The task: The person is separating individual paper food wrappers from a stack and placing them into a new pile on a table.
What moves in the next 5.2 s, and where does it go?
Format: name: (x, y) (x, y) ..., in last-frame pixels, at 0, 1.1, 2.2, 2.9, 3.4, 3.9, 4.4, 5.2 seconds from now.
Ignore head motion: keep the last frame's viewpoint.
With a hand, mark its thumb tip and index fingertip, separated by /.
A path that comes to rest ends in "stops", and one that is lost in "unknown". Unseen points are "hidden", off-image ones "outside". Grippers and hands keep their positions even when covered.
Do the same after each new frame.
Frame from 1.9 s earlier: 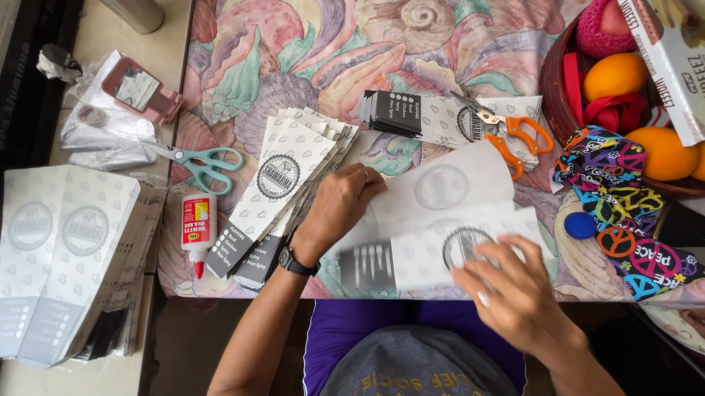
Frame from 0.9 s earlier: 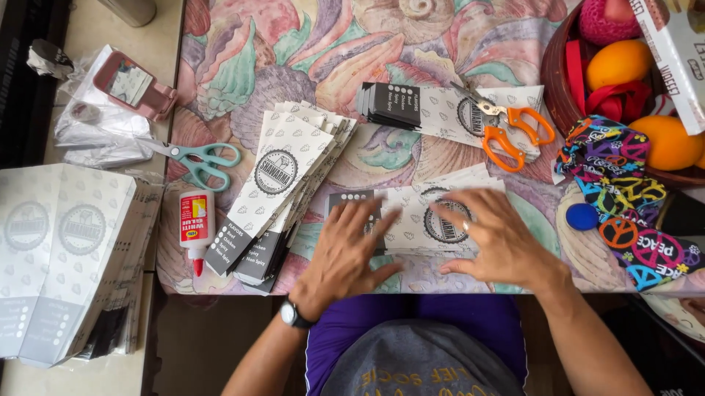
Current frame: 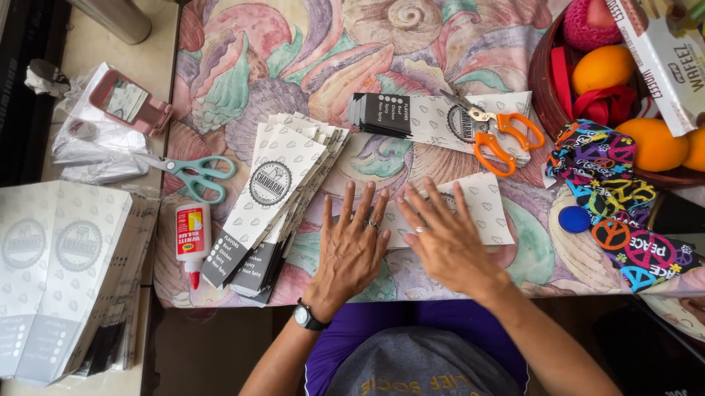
blue bottle cap: (574, 219) (574, 219) (475, 258) (511, 254) (431, 247) (340, 251) (307, 262) (307, 262)
bunch of printed paper wrappers: (263, 198) (264, 200) (426, 228) (424, 224) (419, 223) (426, 219) (428, 221) (437, 234)
left hand: (388, 231)/(385, 191) (283, 230)/(234, 190) (425, 238)/(418, 220) (422, 235)/(416, 210) (434, 276)/(444, 259) (346, 269)/(356, 260) (374, 257)/(378, 241) (400, 211)/(394, 209)
right hand: (403, 239)/(396, 201) (479, 228)/(492, 205) (459, 266)/(468, 243) (489, 265)/(513, 245) (439, 264)/(446, 242) (450, 253)/(447, 244) (446, 258)/(441, 242) (465, 236)/(455, 242)

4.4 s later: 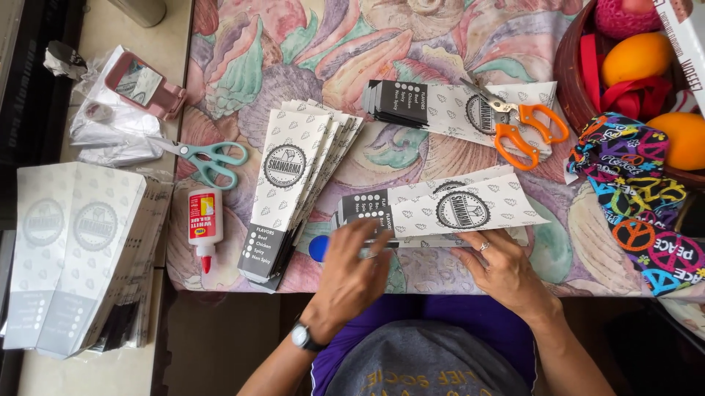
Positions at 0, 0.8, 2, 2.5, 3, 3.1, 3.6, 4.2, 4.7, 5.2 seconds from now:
bunch of printed paper wrappers: (441, 212) (450, 226) (439, 240) (498, 255) (503, 184) (467, 189) (429, 218) (435, 212) stops
printed paper wrapper: hidden (463, 187) (433, 209) (445, 214) (432, 226) (432, 224) hidden hidden hidden hidden
left hand: (384, 247)/(389, 231) (413, 201)/(407, 199) (383, 215)/(379, 208) (374, 202)/(377, 200) (361, 213)/(374, 193) (363, 202)/(372, 188) (362, 217)/(349, 182) (383, 229)/(408, 199) (418, 257)/(414, 182) (411, 220)/(412, 178)
right hand: (458, 251)/(454, 234) (480, 229)/(469, 235) (501, 208)/(498, 212) (616, 258)/(605, 263) (643, 177)/(629, 180) (568, 160)/(543, 171) (473, 201)/(457, 208) (486, 247)/(442, 179) (472, 251)/(445, 173) (433, 232)/(437, 187)

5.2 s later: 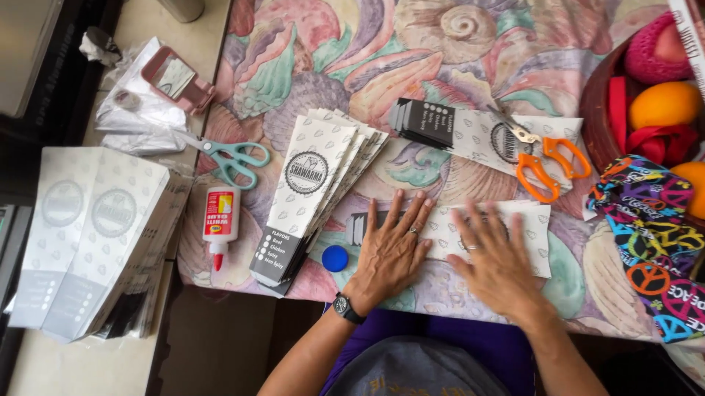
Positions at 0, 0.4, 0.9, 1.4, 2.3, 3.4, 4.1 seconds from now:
bunch of printed paper wrappers: (300, 192) (300, 192) (300, 192) (300, 190) (459, 258) (507, 347) (485, 297)
left hand: (427, 240)/(431, 198) (425, 241)/(427, 199) (416, 249)/(414, 251) (326, 217)/(283, 187) (427, 285)/(410, 280) (456, 255)/(440, 250) (463, 286)/(456, 282)
right hand: (447, 255)/(454, 210) (486, 257)/(500, 210) (486, 266)/(488, 256) (521, 266)/(521, 262) (521, 267)/(592, 215) (572, 378)/(555, 368) (518, 295)/(505, 295)

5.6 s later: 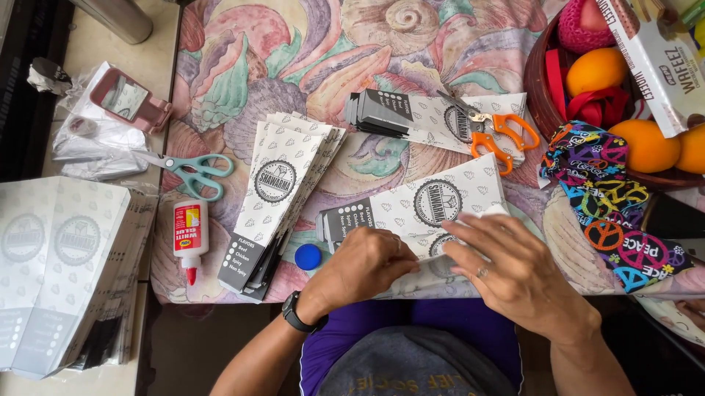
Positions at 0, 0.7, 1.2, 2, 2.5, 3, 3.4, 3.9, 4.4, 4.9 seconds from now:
bunch of printed paper wrappers: (435, 255) (447, 294) (473, 339) (428, 276) (455, 305) (470, 314) (433, 263) (430, 276) (429, 277) (452, 346)
printed paper wrapper: hidden (430, 212) (415, 216) (412, 216) hidden hidden hidden hidden hidden hidden
printed paper wrapper: hidden hidden hidden hidden (422, 213) (414, 206) (406, 210) (406, 210) (406, 210) hidden
printed paper wrapper: hidden hidden hidden hidden hidden hidden hidden hidden (421, 244) (414, 187)
left hand: (419, 266)/(411, 264) (395, 192)/(381, 191) (396, 207)/(391, 218) (415, 274)/(408, 270) (374, 194)/(371, 198) (405, 231)/(388, 229) (416, 294)/(411, 260) (413, 269)/(405, 268) (405, 251)/(398, 248) (389, 212)/(380, 220)
right hand: (454, 260)/(445, 246) (487, 324)/(486, 322) (523, 360)/(515, 354) (449, 268)/(452, 267) (481, 333)/(484, 326) (515, 325)/(507, 317) (486, 253)/(467, 265) (448, 267)/(447, 256) (465, 268)/(471, 264) (520, 346)/(512, 354)

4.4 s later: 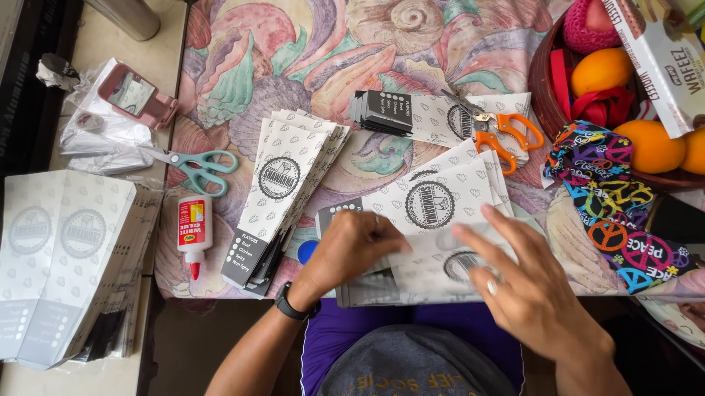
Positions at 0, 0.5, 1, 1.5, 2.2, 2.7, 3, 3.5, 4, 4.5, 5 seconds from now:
bunch of printed paper wrappers: (432, 275) (455, 344) (437, 275) (435, 277) (499, 317) (464, 288) (441, 268) (439, 268) (484, 326) (445, 294) (436, 268)
printed paper wrapper: (424, 242) (418, 185) (419, 209) (419, 209) hidden hidden hidden hidden hidden hidden hidden
left hand: (408, 248)/(401, 246) (392, 210)/(383, 218) (418, 274)/(411, 248) (417, 264)/(406, 257) (380, 192)/(368, 191) (412, 238)/(381, 237) (424, 276)/(414, 261) (420, 270)/(407, 262) (370, 181)/(362, 182) (421, 273)/(411, 263) (410, 258)/(395, 250)
right hand: (468, 266)/(474, 262) (523, 344)/(514, 352) (482, 252)/(481, 265) (457, 265)/(464, 247) (553, 344)/(546, 347) (510, 286)/(505, 300) (486, 254)/(481, 266) (464, 257)/(469, 246) (542, 390)/(539, 374) (486, 261)/(482, 263) (461, 255)/(461, 240)

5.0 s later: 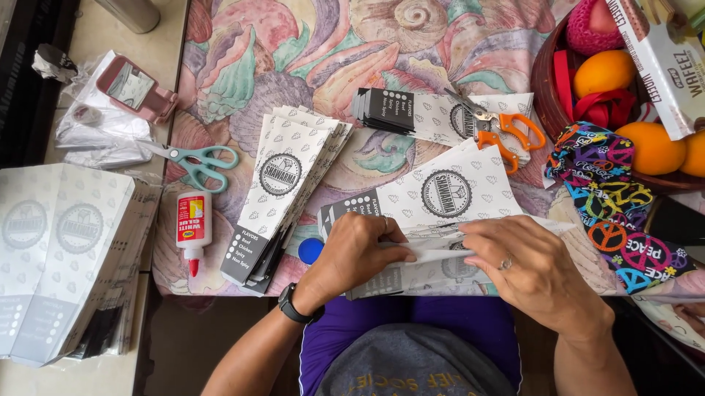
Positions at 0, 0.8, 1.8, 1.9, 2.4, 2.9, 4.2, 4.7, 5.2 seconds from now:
bunch of printed paper wrappers: (438, 267) (539, 280) (418, 209) (420, 210) (417, 211) (421, 215) (421, 215) hidden hidden
bunch of printed paper wrappers: (273, 192) (273, 192) (273, 192) (273, 192) (273, 192) (273, 192) (284, 197) (431, 238) (513, 228)
left hand: (413, 257)/(397, 248) (388, 214)/(386, 206) (373, 246)/(386, 192) (378, 250)/(392, 172) (381, 242)/(398, 185) (404, 223)/(402, 184) (269, 199)/(263, 197) (393, 237)/(378, 231) (404, 198)/(390, 199)
right hand: (464, 254)/(465, 239) (682, 279)/(656, 248) (462, 243)/(412, 173) (465, 252)/(412, 176) (463, 241)/(418, 172) (412, 230)/(407, 189) (505, 214)/(512, 200) (503, 240)/(555, 193) (607, 242)/(647, 227)

